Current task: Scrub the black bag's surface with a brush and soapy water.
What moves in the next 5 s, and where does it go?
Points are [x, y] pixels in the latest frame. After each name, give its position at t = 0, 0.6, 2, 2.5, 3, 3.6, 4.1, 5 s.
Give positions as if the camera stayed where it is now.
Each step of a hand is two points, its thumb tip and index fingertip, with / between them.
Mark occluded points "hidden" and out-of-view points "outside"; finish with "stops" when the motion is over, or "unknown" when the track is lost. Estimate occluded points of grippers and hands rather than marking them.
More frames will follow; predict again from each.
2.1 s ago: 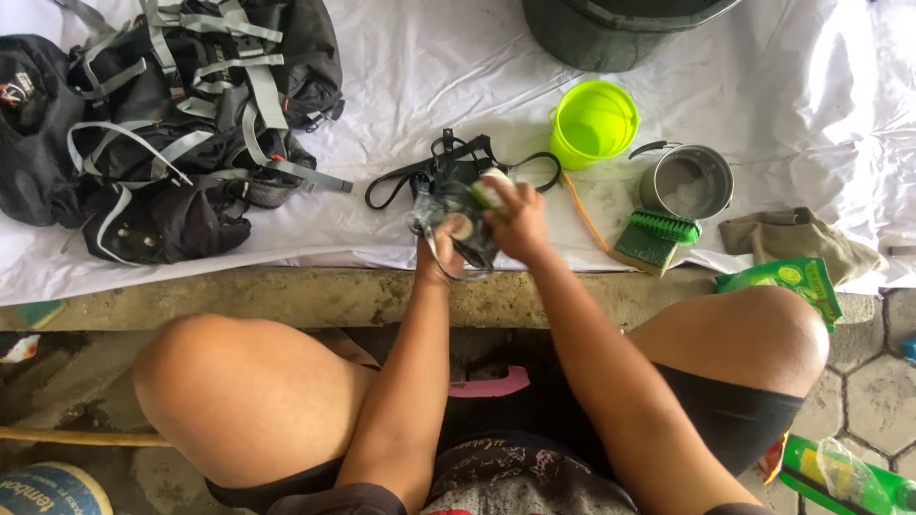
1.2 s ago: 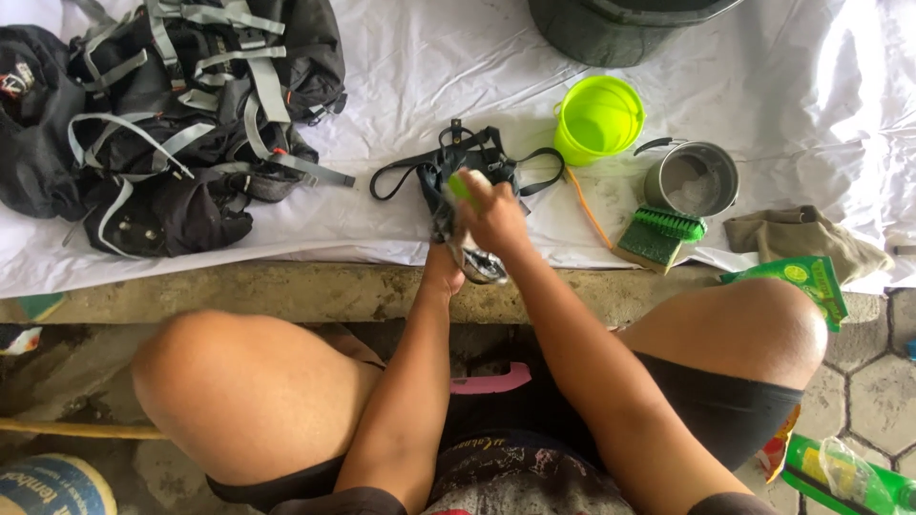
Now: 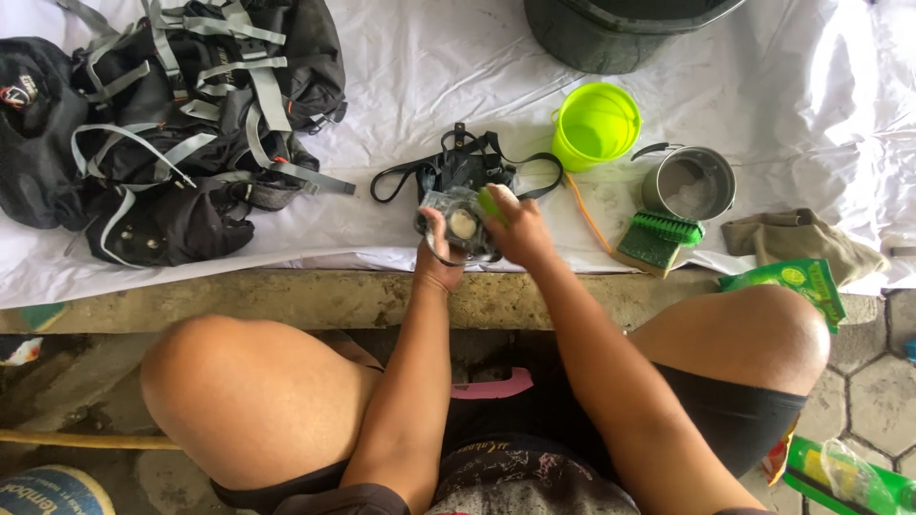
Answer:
lime green scrub brush with white bristles: [495, 203] [447, 223] [485, 215] [493, 223] [484, 191] [538, 149] [502, 172] [484, 178]
left hand: [444, 219]/[440, 206] [403, 210]/[453, 195] [381, 217]/[418, 192] [377, 205]/[417, 178] [438, 189]/[432, 202] [453, 179]/[457, 194] [435, 166]/[457, 182] [472, 159]/[492, 176]
right hand: [486, 220]/[490, 184] [448, 252]/[435, 216] [484, 237]/[475, 200] [485, 243]/[484, 208] [493, 190]/[489, 182] [546, 149]/[553, 139] [478, 193]/[502, 155] [470, 212]/[480, 166]

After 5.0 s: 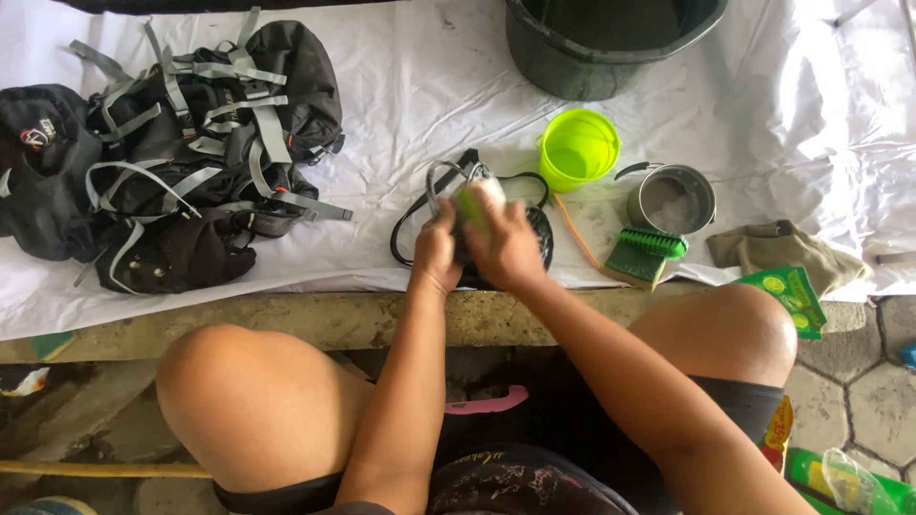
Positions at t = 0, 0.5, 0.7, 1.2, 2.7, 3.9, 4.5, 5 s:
small black bag with straps: [464, 229] [472, 237] [465, 234] [473, 237] [456, 239] [457, 207] [464, 213] [465, 219]
lime green scrub brush with white bristles: [479, 199] [492, 189] [478, 207] [481, 197] [475, 240] [504, 198] [521, 190] [509, 205]
left hand: [464, 181]/[485, 196] [471, 200]/[489, 216] [467, 220]/[476, 224] [481, 229]/[493, 225] [435, 233]/[439, 251] [462, 205]/[482, 237] [458, 206]/[480, 233] [461, 201]/[478, 213]
right hand: [467, 231]/[475, 188] [479, 210]/[485, 168] [460, 236]/[463, 191] [468, 223]/[472, 183] [463, 259]/[467, 223] [478, 221]/[494, 180] [507, 209]/[518, 172] [493, 223]/[506, 186]

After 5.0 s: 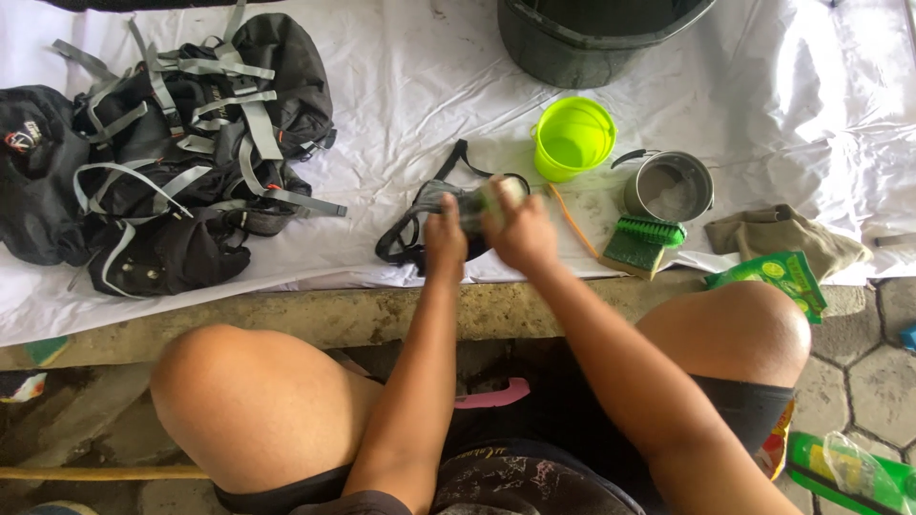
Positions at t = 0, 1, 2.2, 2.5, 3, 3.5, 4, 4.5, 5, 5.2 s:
small black bag with straps: [455, 215] [436, 211] [432, 222] [427, 226] [448, 232] [448, 195] [457, 198] [462, 214] [470, 218] [463, 211]
lime green scrub brush with white bristles: [499, 199] [476, 225] [479, 231] [471, 217] [484, 194] [464, 231] [483, 213] [517, 174] [521, 188] [503, 193]
left hand: [450, 196]/[468, 208] [427, 191]/[434, 206] [417, 200]/[416, 208] [399, 195]/[397, 200] [446, 195]/[440, 232] [442, 191]/[449, 216] [448, 190]/[478, 193] [450, 217]/[466, 219] [454, 193]/[488, 192] [442, 200]/[472, 197]
right hand: [484, 217]/[496, 180] [467, 236]/[473, 207] [484, 221]/[470, 207] [471, 218]/[469, 205] [473, 215]/[495, 178] [450, 252]/[473, 208] [466, 240]/[486, 194] [499, 195]/[530, 153] [499, 207]/[532, 166] [480, 209]/[503, 160]

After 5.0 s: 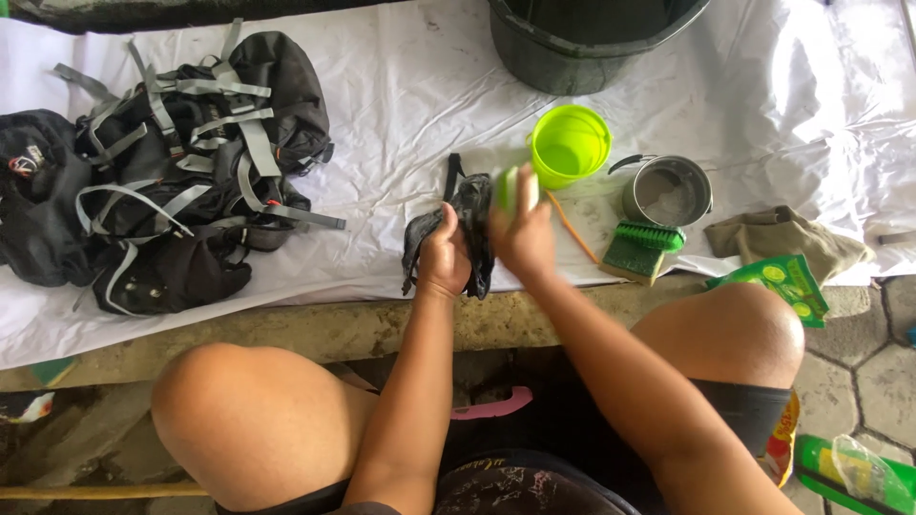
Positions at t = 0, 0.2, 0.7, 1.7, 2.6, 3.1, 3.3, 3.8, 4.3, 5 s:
small black bag with straps: [464, 223] [457, 216] [467, 223] [459, 209] [460, 219] [445, 204] [439, 223] [427, 224] [452, 208] [469, 222]
lime green scrub brush with white bristles: [514, 192] [495, 198] [517, 174] [477, 224] [498, 191] [470, 231] [481, 207] [477, 222] [494, 186] [475, 214]
left hand: [447, 199]/[481, 197] [436, 206]/[466, 203] [443, 197]/[478, 188] [431, 199]/[468, 193] [426, 191]/[468, 178] [437, 193]/[446, 184] [447, 195]/[439, 193] [441, 238]/[435, 238] [446, 211]/[458, 221] [422, 189]/[465, 209]
right hand: [493, 211]/[523, 170] [473, 214]/[494, 166] [500, 191]/[500, 177] [457, 251]/[478, 200] [477, 215]/[500, 164] [460, 257]/[468, 192] [464, 228]/[483, 176] [468, 218]/[488, 185] [474, 197]/[497, 157] [449, 230]/[466, 181]

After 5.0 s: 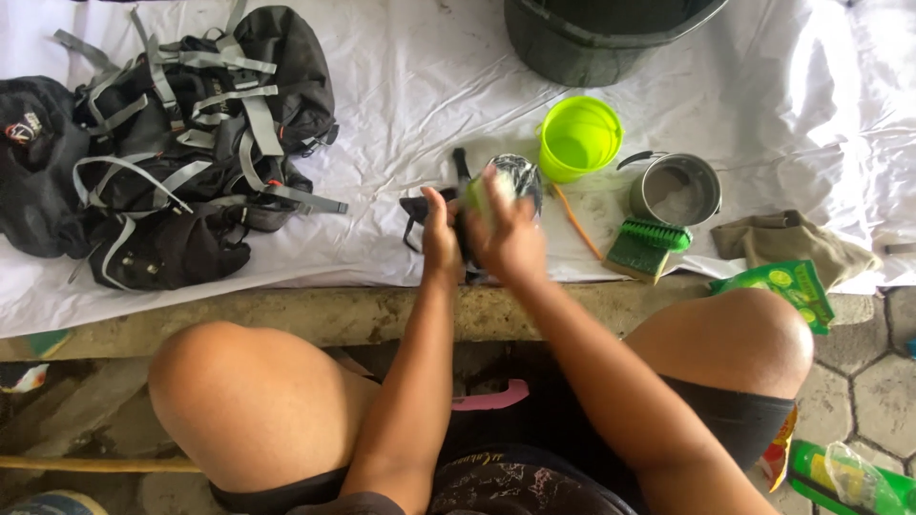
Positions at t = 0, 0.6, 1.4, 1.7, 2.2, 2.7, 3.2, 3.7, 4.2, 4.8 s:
small black bag with straps: [481, 206] [479, 208] [478, 199] [482, 219] [470, 231] [477, 206] [469, 231] stops
lime green scrub brush with white bristles: [487, 197] [495, 205] [491, 208] [526, 167] [479, 198] [458, 234] [483, 209] [479, 205] [478, 234] [498, 203]
left hand: [434, 170]/[477, 192] [456, 166]/[494, 175] [440, 182]/[464, 179] [418, 183]/[484, 173] [401, 181]/[482, 186] [378, 186]/[467, 189] [388, 177]/[486, 182] [379, 179]/[481, 183] [380, 182]/[463, 182] [380, 178]/[453, 183]
right hand: [459, 213]/[478, 163] [472, 217]/[495, 179] [464, 231]/[492, 186] [504, 173]/[535, 136] [474, 223]/[473, 178] [446, 258]/[431, 209] [487, 230]/[466, 203] [477, 230]/[461, 188] [472, 254]/[445, 218] [496, 232]/[480, 194]

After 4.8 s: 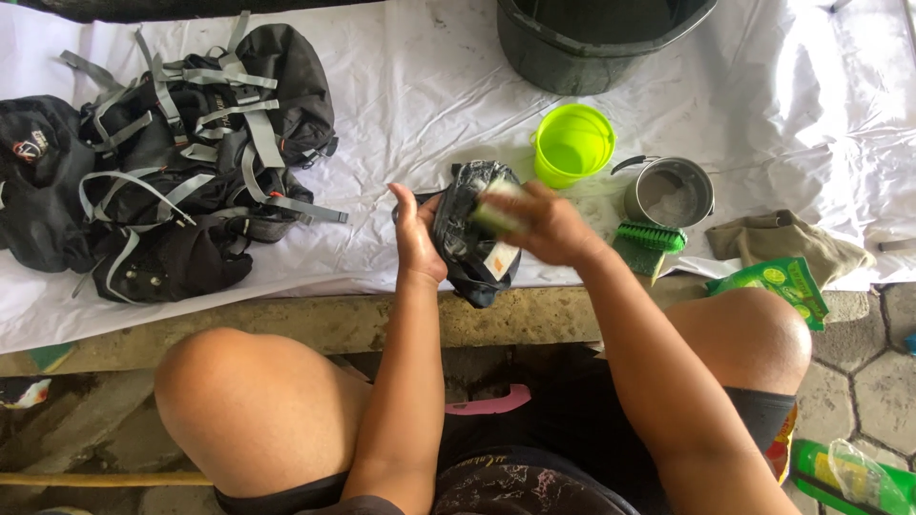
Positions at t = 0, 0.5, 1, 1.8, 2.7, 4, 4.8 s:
small black bag with straps: [474, 232] [478, 217] [469, 194] [472, 233] [473, 233] [482, 232] [485, 201]
lime green scrub brush with white bristles: [499, 209] [479, 229] [467, 220] [517, 190] [480, 212] [515, 176] [503, 200]
left hand: [385, 185]/[456, 189] [402, 181]/[459, 182] [444, 196]/[449, 201] [485, 205]/[478, 208] [461, 210]/[480, 203] [418, 189]/[510, 187] [412, 184]/[487, 174]
right hand: [498, 237]/[483, 200] [473, 258]/[459, 210] [457, 247]/[458, 201] [514, 179]/[534, 150] [468, 235]/[466, 190] [486, 198]/[513, 149] [479, 221]/[503, 182]

